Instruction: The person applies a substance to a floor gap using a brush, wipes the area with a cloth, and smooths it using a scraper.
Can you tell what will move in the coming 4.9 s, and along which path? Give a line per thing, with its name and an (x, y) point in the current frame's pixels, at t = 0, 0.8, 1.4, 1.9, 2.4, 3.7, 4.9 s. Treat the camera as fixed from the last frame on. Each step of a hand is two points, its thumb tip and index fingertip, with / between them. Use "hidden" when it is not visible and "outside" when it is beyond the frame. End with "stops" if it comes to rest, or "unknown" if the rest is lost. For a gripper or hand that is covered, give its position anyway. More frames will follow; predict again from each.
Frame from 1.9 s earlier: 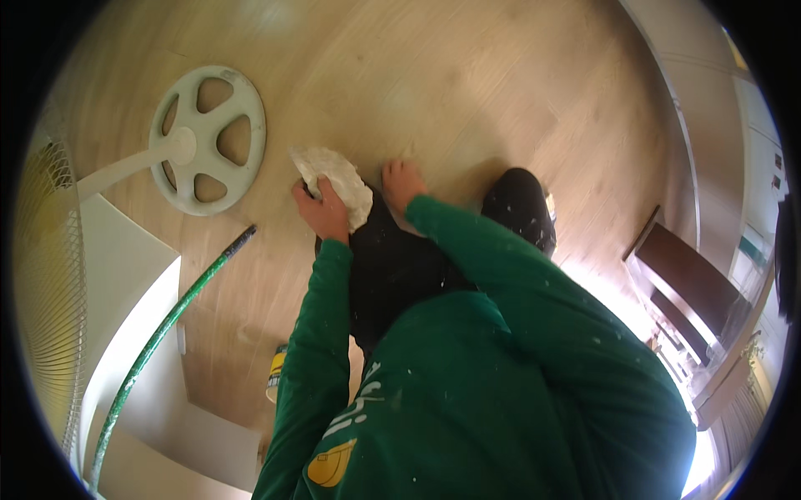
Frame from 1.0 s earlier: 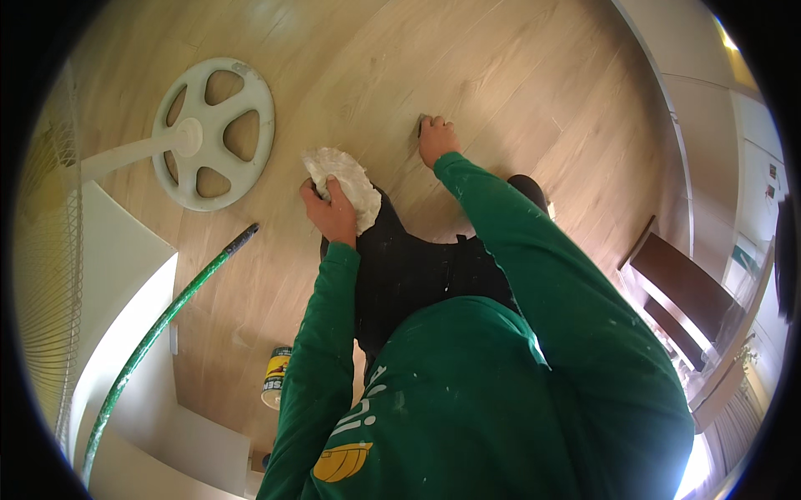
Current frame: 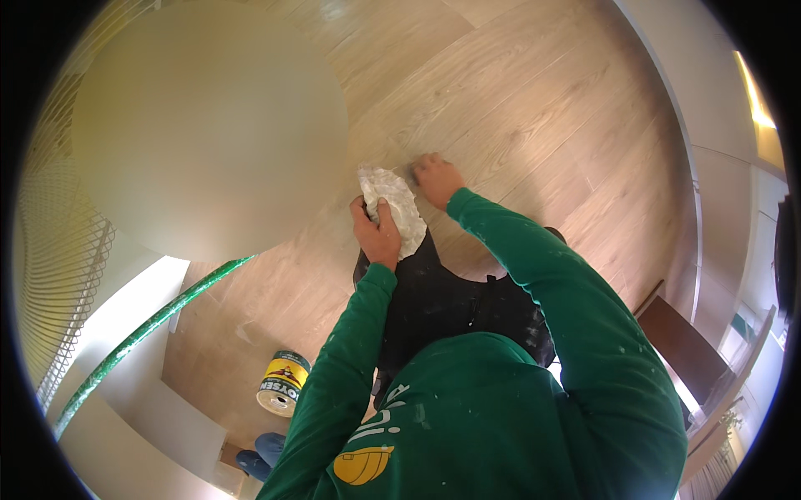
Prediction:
flat metal scraper: (414, 174) (384, 147) (377, 153) (376, 111) (394, 121) hidden (571, 214)
left hand: (382, 199)/(371, 195) (372, 202)/(361, 197) (372, 203)/(361, 197) (367, 205)/(356, 201) (373, 200)/(363, 194) (370, 201)/(359, 194) (398, 189)/(384, 174)
right hand: (424, 178)/(423, 167) (395, 163)/(396, 154) (385, 161)/(386, 153) (380, 132)/(385, 127) (402, 126)/(409, 120) (433, 164)/(432, 157) (545, 292)/(553, 287)

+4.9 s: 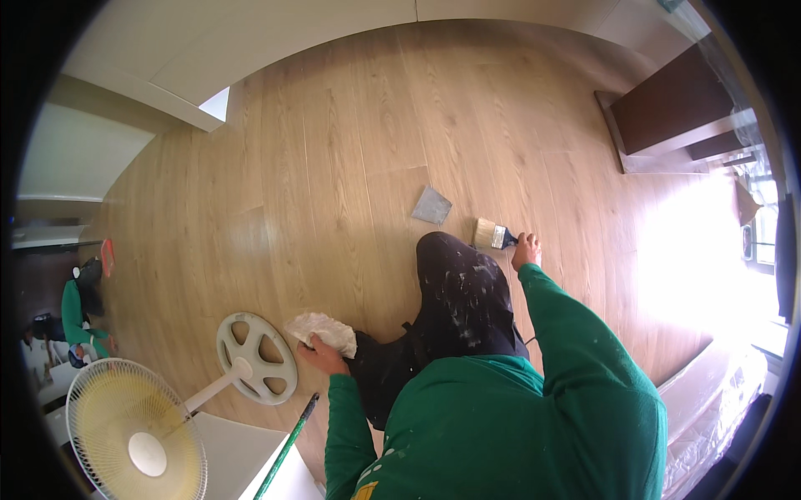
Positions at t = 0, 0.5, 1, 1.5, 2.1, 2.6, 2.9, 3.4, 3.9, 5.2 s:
white crumpled cloth: (325, 332) (323, 340) (321, 350) (329, 344) (330, 314) (270, 189) (290, 153) (302, 154) (300, 160) (259, 164)
paintbrush with blue and yellow handle: (499, 236) (478, 151) (368, 258) (390, 249) (362, 96) (364, 126) (357, 91) (333, 47) (292, 72) (388, 83)
left hand: (312, 334)/(305, 332) (309, 343)/(304, 343) (311, 349)/(306, 350) (313, 350)/(310, 350) (320, 316)/(314, 315) (258, 196)/(256, 199) (280, 163)/(275, 167) (295, 163)/(287, 167) (296, 167)/(287, 170) (251, 159)/(261, 152)
right hand: (520, 250)/(523, 238) (495, 172)/(496, 159) (390, 249)/(394, 243) (409, 243)/(410, 238) (385, 116)/(385, 111) (399, 146)/(389, 138) (388, 115)/(383, 108) (348, 65)/(348, 61) (315, 82)/(306, 78) (354, 107)/(360, 94)

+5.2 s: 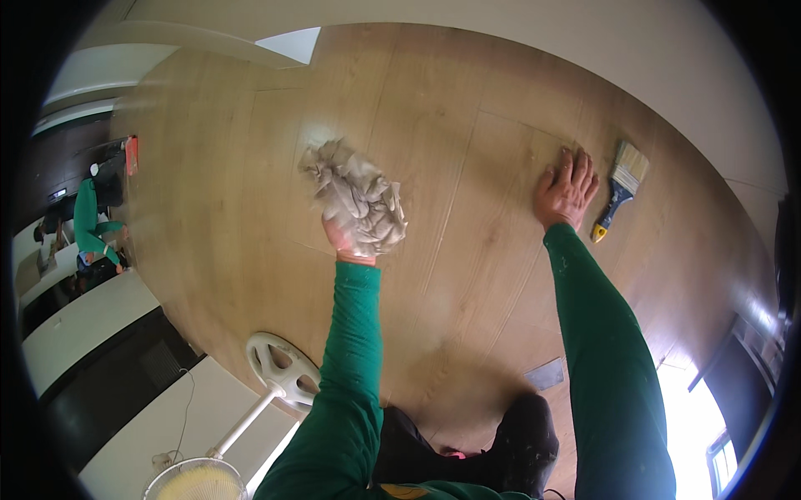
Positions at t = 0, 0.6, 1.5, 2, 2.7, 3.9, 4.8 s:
white crumpled cloth: (359, 197) (390, 123) (411, 133) (405, 108) (445, 61) (429, 141) (407, 73)
left hand: (346, 187)/(366, 168) (410, 121)/(402, 101) (421, 143)/(424, 114) (417, 117)/(422, 91) (473, 58)/(467, 40) (437, 154)/(441, 127) (411, 86)/(413, 63)

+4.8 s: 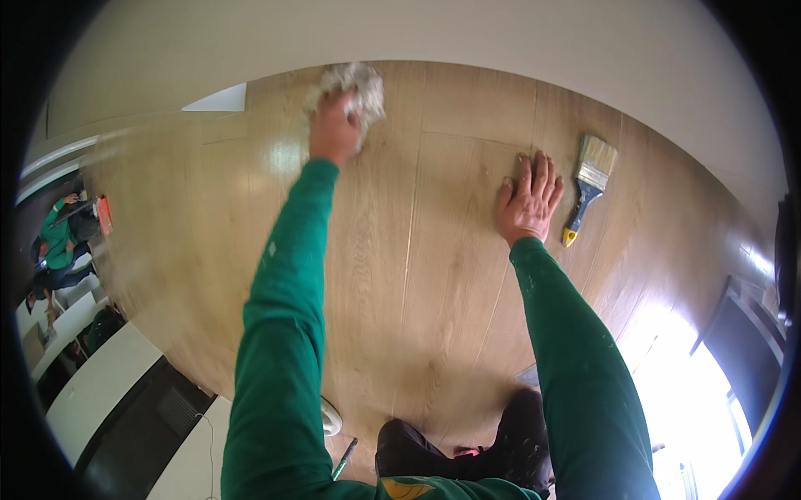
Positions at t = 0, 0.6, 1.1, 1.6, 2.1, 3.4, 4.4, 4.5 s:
white crumpled cloth: (350, 100) (439, 110) (466, 138) (464, 134) (472, 151) (479, 203) (484, 210) (486, 207)
left hand: (357, 112)/(355, 87) (461, 140)/(458, 108) (482, 158)/(479, 132) (479, 153)/(481, 135) (477, 164)/(481, 151) (471, 202)/(482, 170) (480, 210)/(485, 178) (481, 208)/(486, 175)

